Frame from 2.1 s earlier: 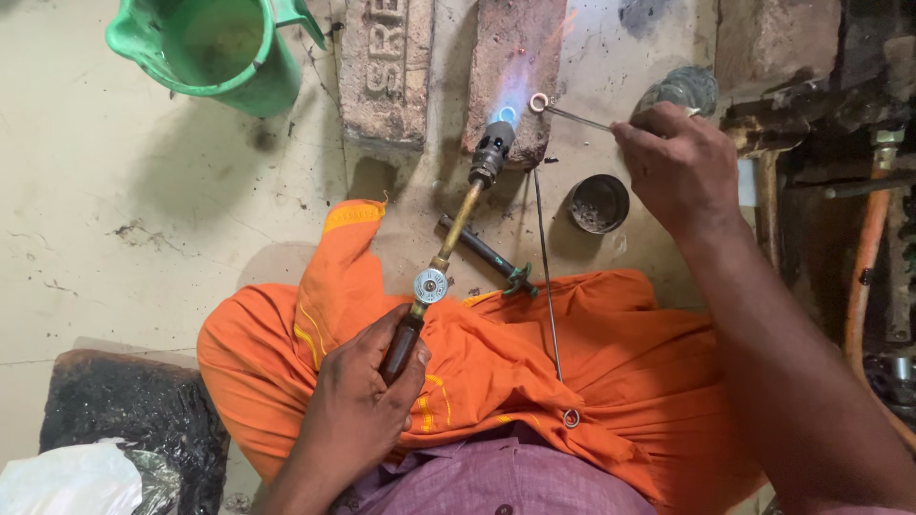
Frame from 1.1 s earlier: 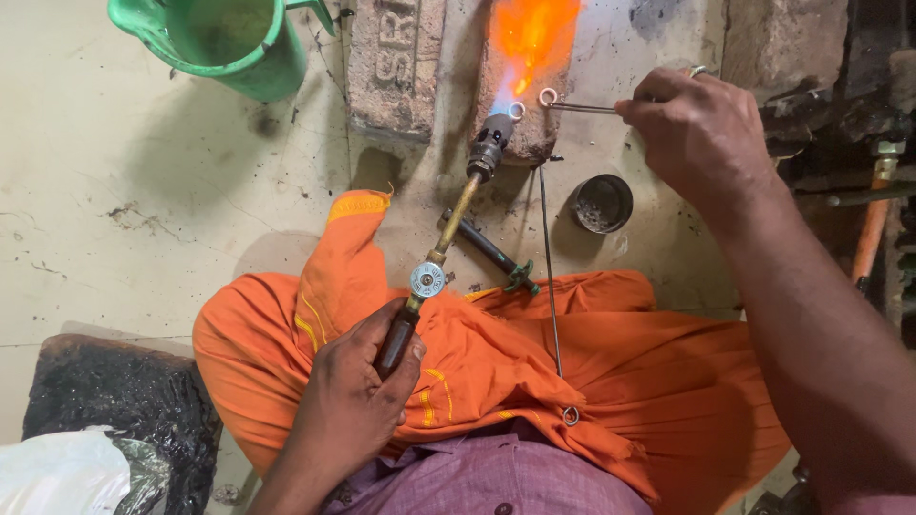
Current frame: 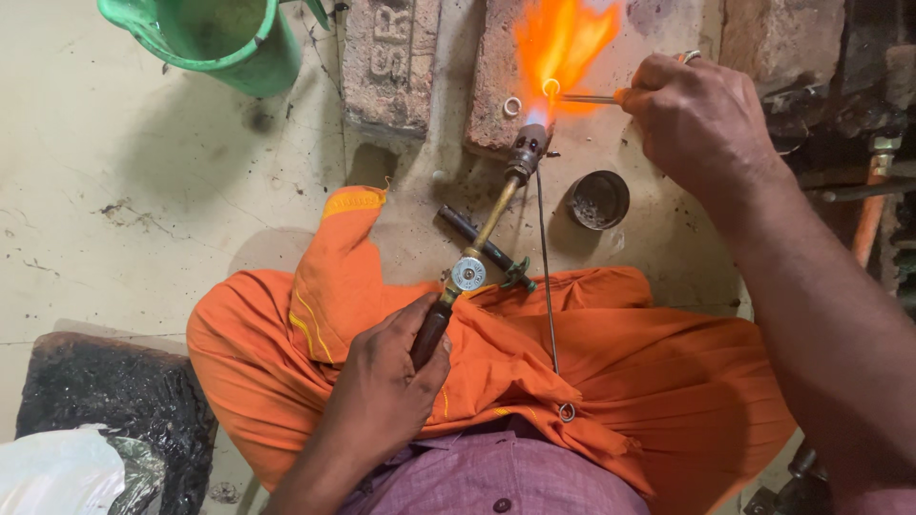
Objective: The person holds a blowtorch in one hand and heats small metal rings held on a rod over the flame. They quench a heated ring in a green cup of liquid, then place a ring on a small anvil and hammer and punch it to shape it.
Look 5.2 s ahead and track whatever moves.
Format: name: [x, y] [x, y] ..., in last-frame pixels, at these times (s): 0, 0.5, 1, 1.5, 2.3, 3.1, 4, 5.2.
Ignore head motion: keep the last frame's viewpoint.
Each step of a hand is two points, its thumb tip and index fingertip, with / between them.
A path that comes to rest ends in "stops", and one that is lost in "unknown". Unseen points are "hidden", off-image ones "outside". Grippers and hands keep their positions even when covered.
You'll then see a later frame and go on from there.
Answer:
brass blowtorch with dark handle: [477, 249] [474, 220] [497, 231] [661, 305] [562, 288] [541, 286] [539, 293] [536, 301]
metal tweezers: [600, 99] [596, 84] [632, 93] [776, 270] [701, 249] stops
long thin metal rod with looped end: [548, 286] [548, 286] [548, 286] [548, 286] [736, 331] [737, 237] [739, 255] [732, 261]
left hand: [443, 342]/[439, 304] [444, 309]/[439, 274] [463, 327]/[461, 291] [629, 409]/[610, 363] [542, 388]/[535, 356] [516, 382]/[505, 364] [516, 393]/[514, 375] [512, 396]/[508, 373]
right hand: [632, 94]/[628, 109] [627, 80]/[621, 93] [680, 113]/[674, 108] [800, 278]/[802, 260] [738, 373]/[744, 335] [770, 270]/[766, 256] [754, 271]/[754, 261] [745, 278]/[746, 268]

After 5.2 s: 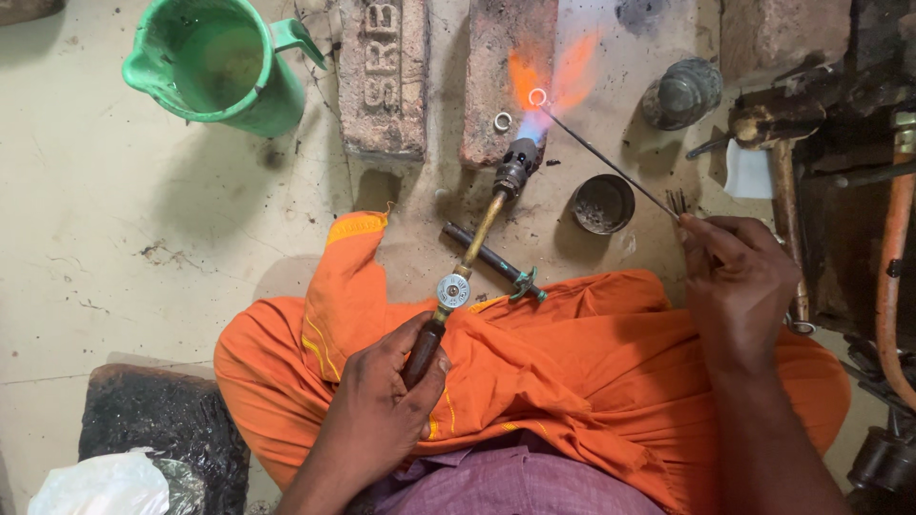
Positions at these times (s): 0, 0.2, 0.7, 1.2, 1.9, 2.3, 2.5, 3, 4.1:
brass blowtorch with dark handle: [465, 266] [464, 268] [460, 270] [459, 271] [458, 277] [456, 276] [455, 280] [454, 279] [441, 282]
long thin metal rod with looped end: [673, 215] [670, 217] [657, 220] [656, 221] [649, 229] [647, 229] [643, 232] [641, 234] [621, 236]
left hand: [442, 358]/[444, 340] [444, 356]/[444, 340] [438, 357]/[438, 336] [436, 359]/[436, 338] [432, 363]/[432, 338] [432, 364]/[433, 333] [430, 367]/[432, 333] [430, 367]/[431, 335] [420, 367]/[422, 336]
right hand: [688, 231]/[687, 220] [687, 232]/[684, 221] [677, 233]/[674, 221] [675, 233]/[671, 227] [673, 240]/[668, 231] [663, 239]/[663, 234] [660, 243]/[660, 236] [661, 244]/[660, 235] [648, 248]/[643, 240]

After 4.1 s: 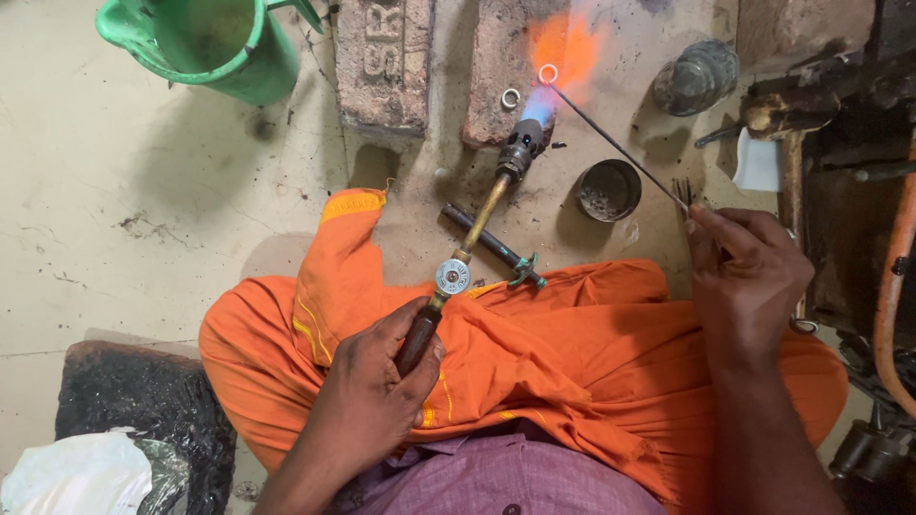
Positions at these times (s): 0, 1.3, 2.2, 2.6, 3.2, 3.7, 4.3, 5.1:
brass blowtorch with dark handle: [464, 252] [456, 245] [455, 240] [452, 237] [447, 237] [446, 233] stops
long thin metal rod with looped end: [680, 203] [665, 196] [664, 193] [661, 191] [656, 190] stops
left hand: [438, 348]/[439, 313] [427, 335]/[427, 306] [424, 330]/[423, 303] [424, 326]/[426, 295] [419, 325]/[420, 301] [419, 324]/[420, 307] [419, 320]/[421, 294] [416, 321]/[420, 293]
right hand: [700, 222]/[695, 213] [684, 217]/[683, 203] [679, 210]/[678, 197] [678, 209]/[675, 196] [672, 206]/[672, 195] stops

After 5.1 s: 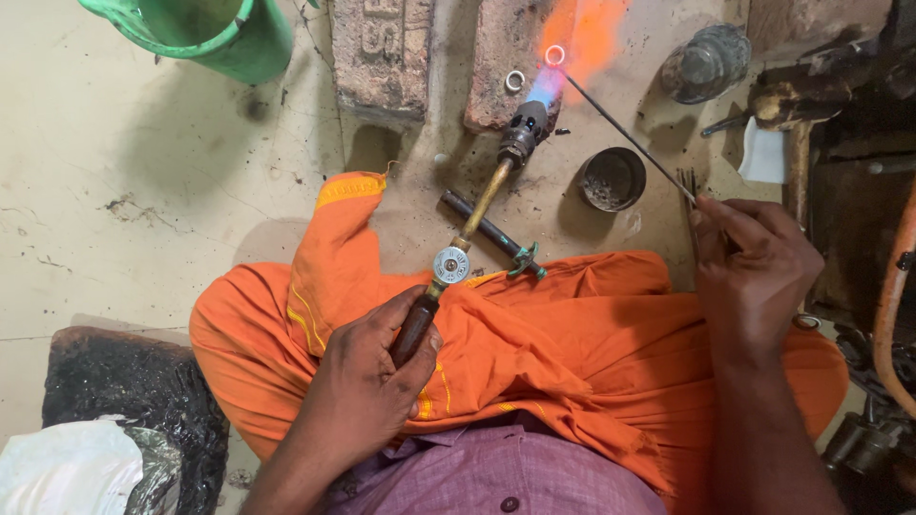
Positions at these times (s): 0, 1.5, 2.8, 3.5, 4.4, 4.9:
brass blowtorch with dark handle: [464, 240] [328, 355] [368, 327] [304, 260] [301, 256] [260, 240]
metal tweezers: [691, 210] [691, 210] [678, 217] [702, 103] [582, 60] [551, 5]
long thin metal rod with looped end: [687, 195] [630, 261] [567, 275] stops
small silver ring: [554, 54] [554, 54] [554, 54] [554, 54] [535, 55] outside
left hand: [433, 342]/[436, 309] [302, 456]/[304, 417] [344, 446]/[352, 383] [305, 380]/[310, 369] [291, 385]/[297, 331] [251, 375]/[263, 348]
right hand: [709, 218]/[706, 202] [629, 314]/[628, 304] [678, 242]/[696, 232] [720, 154]/[710, 156] [605, 67]/[611, 57] [563, 8]/outside

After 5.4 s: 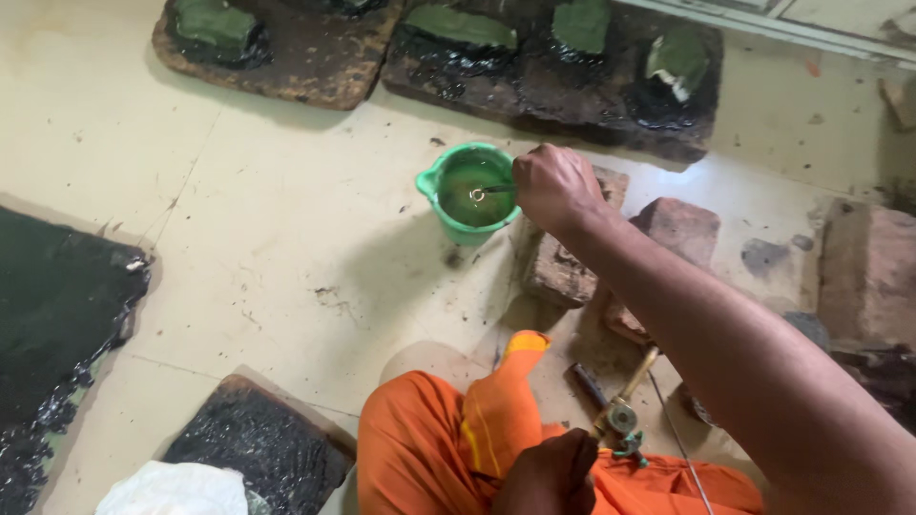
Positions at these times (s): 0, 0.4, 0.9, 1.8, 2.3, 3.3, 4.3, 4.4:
brass blowtorch with dark handle: [624, 399] [644, 419] [670, 438] [661, 414] [745, 473] [777, 471] [787, 481] [787, 481]
metal tweezers: [502, 187] [545, 201] outside [638, 201] outside outside stops
long thin metal rod with looped end: [684, 458] [684, 458] [684, 458] [684, 458] [684, 458] [724, 505] [870, 451] [860, 446]
small silver ring: [477, 195] [497, 195] [820, 343] [550, 184] [861, 453] [891, 461] stops
left hand: [585, 475]/[582, 459] [602, 490]/[598, 482] outside/[639, 511] [632, 488]/[629, 454] outside outside outside outside
right hand: [530, 184]/[529, 189] [570, 197]/[571, 204] outside [651, 204]/[649, 203] outside outside/[820, 510] outside outside

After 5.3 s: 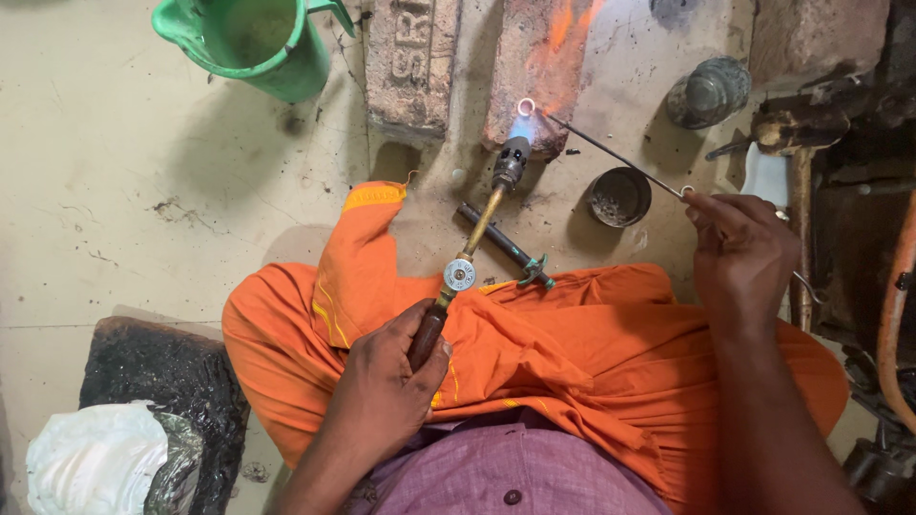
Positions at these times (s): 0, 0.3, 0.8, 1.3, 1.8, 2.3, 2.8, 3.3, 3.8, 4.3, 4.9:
left hand: [443, 343]/[440, 316] [443, 348]/[442, 326] [445, 352]/[441, 330] [447, 353]/[443, 332] [443, 358]/[440, 345] [442, 356]/[440, 338] [440, 353]/[439, 333] [440, 354]/[439, 336] stops
right hand: [704, 210]/[689, 197] [704, 213]/[697, 201] [706, 219]/[692, 204] [710, 219]/[708, 206] [712, 228]/[697, 214] [711, 229]/[693, 213] stops

